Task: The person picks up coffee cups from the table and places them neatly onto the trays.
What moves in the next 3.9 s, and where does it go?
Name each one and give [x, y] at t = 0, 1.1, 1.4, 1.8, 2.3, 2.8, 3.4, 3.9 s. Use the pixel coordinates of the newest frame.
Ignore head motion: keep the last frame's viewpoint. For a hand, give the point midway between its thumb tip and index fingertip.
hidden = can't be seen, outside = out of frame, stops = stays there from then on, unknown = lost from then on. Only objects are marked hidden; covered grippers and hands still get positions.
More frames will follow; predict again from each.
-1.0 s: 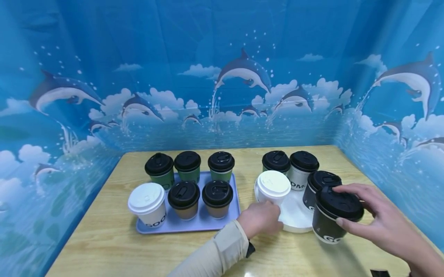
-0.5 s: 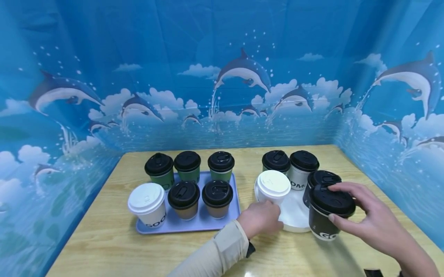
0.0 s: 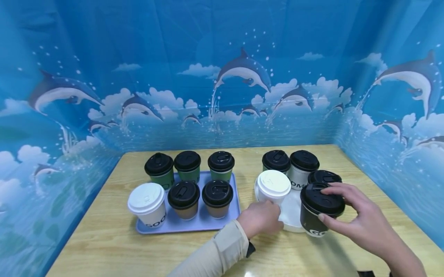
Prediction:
black coffee cup with black lid: [321, 209] [310, 202] [306, 201] [301, 202] [298, 202] [305, 203] [302, 204] [301, 204]
right hand: [320, 204] [309, 200] [306, 201] [303, 202] [300, 204] [304, 202] [301, 204] [300, 204]

